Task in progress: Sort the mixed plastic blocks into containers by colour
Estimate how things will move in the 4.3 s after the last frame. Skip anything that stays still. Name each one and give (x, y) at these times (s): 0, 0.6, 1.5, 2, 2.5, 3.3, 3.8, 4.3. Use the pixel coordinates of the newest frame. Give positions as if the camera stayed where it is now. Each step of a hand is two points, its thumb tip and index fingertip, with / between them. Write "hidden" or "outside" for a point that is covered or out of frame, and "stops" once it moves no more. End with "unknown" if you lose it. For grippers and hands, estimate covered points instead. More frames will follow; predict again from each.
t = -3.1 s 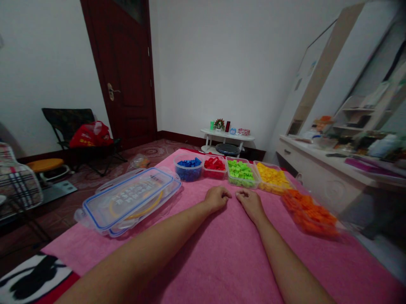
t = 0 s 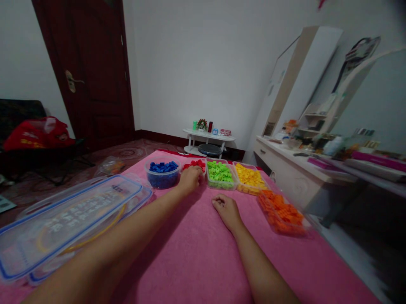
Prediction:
clear rectangular container for orange blocks: (281, 214) (281, 214) (281, 214) (281, 214) (281, 214) (281, 214) (275, 212) (263, 207)
bunch of orange blocks: (280, 212) (280, 212) (280, 212) (280, 212) (280, 212) (280, 212) (274, 210) (262, 205)
left hand: (199, 179)/(203, 180) (210, 195)/(215, 195) (201, 181)/(209, 190) (202, 182)/(210, 190) (204, 184)/(210, 191) (207, 186)/(210, 193) stops
right hand: (215, 202)/(212, 203) (214, 202)/(212, 202) (218, 201)/(216, 196) (217, 201)/(215, 196) (216, 201)/(214, 197) (257, 181)/(253, 177) (295, 217)/(301, 226) (279, 210)/(282, 219)

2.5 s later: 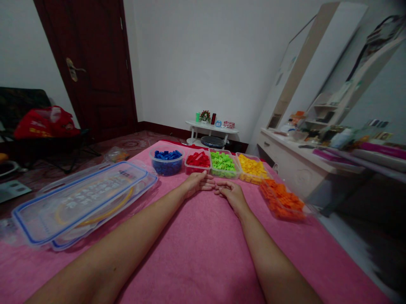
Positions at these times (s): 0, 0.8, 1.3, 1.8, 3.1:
clear rectangular container for orange blocks: (283, 201) (283, 201) (276, 199) (263, 192) (216, 183)
bunch of orange blocks: (282, 199) (282, 199) (275, 197) (262, 191) (218, 183)
left hand: (207, 171)/(213, 179) (210, 174)/(213, 180) (213, 175)/(215, 181) (213, 174)/(215, 181) (198, 162)/(208, 164)
right hand: (219, 188)/(217, 184) (261, 168)/(257, 165) (296, 204)/(301, 213) (280, 197)/(283, 205) (235, 187)/(234, 178)

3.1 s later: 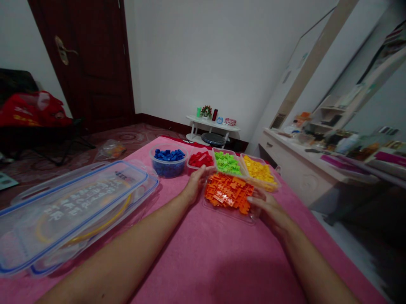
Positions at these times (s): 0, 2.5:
clear rectangular container for orange blocks: (231, 197) (292, 220)
bunch of orange blocks: (229, 193) (210, 214)
right hand: (246, 196)/(243, 185) (319, 205)/(317, 208)

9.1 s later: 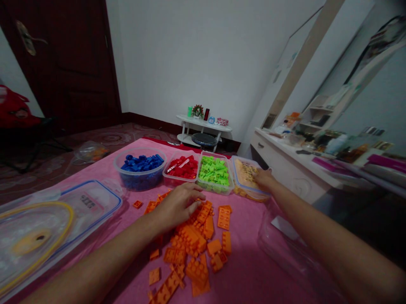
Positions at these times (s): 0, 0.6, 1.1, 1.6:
blue-rimmed rectangular lid: (251, 175) (243, 177) stops
left hand: (198, 201)/(208, 198) (194, 181)/(201, 179) (176, 183)/(181, 178) (193, 163)/(206, 155)
right hand: (249, 171)/(255, 169) (208, 176)/(210, 169) (208, 186)/(200, 185) (117, 201)/(119, 185)

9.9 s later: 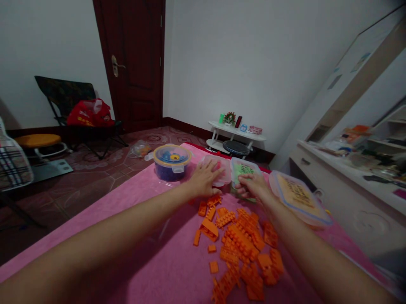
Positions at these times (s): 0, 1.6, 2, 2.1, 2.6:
left hand: (220, 193)/(225, 170) (152, 229)/(163, 204) unknown

